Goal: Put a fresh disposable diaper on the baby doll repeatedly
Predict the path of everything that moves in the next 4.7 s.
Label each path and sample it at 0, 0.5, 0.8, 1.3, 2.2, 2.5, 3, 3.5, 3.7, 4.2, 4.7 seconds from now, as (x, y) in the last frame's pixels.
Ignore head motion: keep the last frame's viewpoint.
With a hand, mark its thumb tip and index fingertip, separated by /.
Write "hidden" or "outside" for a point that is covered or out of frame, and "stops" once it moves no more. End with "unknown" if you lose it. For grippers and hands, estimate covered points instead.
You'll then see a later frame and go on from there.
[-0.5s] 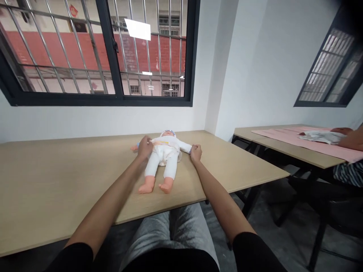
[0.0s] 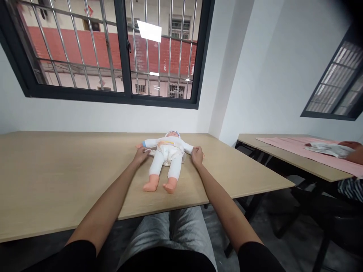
right hand: (195, 147)/(194, 149) (193, 145)/(192, 145) (150, 150)/(150, 152) (153, 150)/(152, 152) (155, 153)/(154, 150) (160, 147)/(160, 141) (158, 153)/(160, 149) (162, 149)/(164, 140) (168, 143)/(167, 142) (169, 145)/(169, 145) (171, 143)/(171, 144)

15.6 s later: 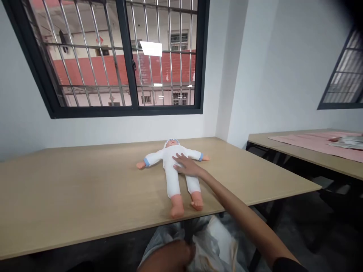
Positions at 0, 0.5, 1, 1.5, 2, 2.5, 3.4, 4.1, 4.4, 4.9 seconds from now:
white printed disposable diaper: hidden (179, 229) (180, 240) (186, 263) (185, 264) (185, 266) outside stops
right hand: (174, 167)/(172, 158) (198, 218)/(189, 186) (199, 205)/(194, 211) (209, 225)/(205, 222) (199, 234)/(203, 209) (204, 227)/(210, 209) (200, 238)/(202, 229) (202, 238)/(209, 235) (202, 237)/(209, 237) (204, 235)/(208, 239)

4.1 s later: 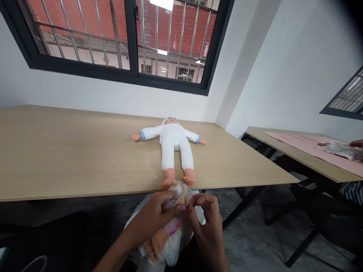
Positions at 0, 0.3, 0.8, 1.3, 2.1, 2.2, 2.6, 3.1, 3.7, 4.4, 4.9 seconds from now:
left hand: (186, 205)/(173, 213) (187, 210)/(180, 213) (183, 201)/(173, 212) (181, 199)/(167, 213) (181, 202)/(167, 215) stops
right hand: (190, 206)/(196, 205) (189, 205)/(197, 206) (192, 204)/(196, 208) (192, 208)/(195, 213) (195, 209)/(200, 219) (195, 210)/(201, 220) (192, 215)/(198, 220) (190, 214)/(194, 217) (193, 211)/(196, 220) (194, 213)/(199, 221) (188, 215)/(191, 215)

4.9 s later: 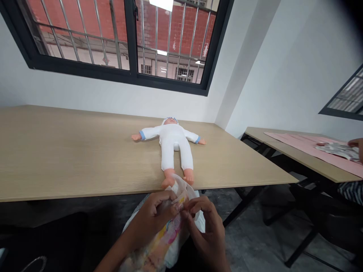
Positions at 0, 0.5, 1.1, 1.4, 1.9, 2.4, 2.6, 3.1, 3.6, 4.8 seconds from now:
baby doll in white suit: (173, 141) (173, 141) (173, 141) (173, 141) (173, 141) (171, 138) (168, 130) (175, 120) (174, 115) (176, 139)
white printed disposable diaper: (166, 233) (166, 235) (171, 235) (171, 221) (184, 188) (283, 119) (224, 147) (207, 163) (180, 157) (174, 155)
left hand: (179, 203)/(170, 215) (182, 208)/(174, 214) (182, 221)/(184, 200) (169, 186)/(168, 177) (167, 163)/(179, 164) (166, 148)/(187, 149) (163, 131)/(185, 131) (159, 82)/(180, 80) (159, 72)/(180, 71) (171, 158)/(187, 157)
right hand: (187, 215)/(190, 215) (185, 213)/(190, 209) (192, 211)/(191, 184) (198, 201)/(195, 193) (200, 170)/(195, 166) (274, 110)/(258, 117) (237, 149)/(233, 149) (225, 189)/(213, 175) (188, 174)/(179, 167) (183, 169)/(176, 161)

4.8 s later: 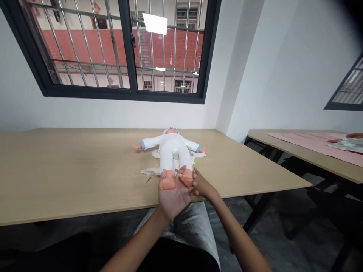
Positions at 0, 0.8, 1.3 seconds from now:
left hand: (169, 170)/(185, 169) (163, 184)/(179, 182) (169, 170)/(170, 171)
right hand: (184, 180)/(176, 173) (184, 180)/(177, 172) (178, 172)/(175, 163)

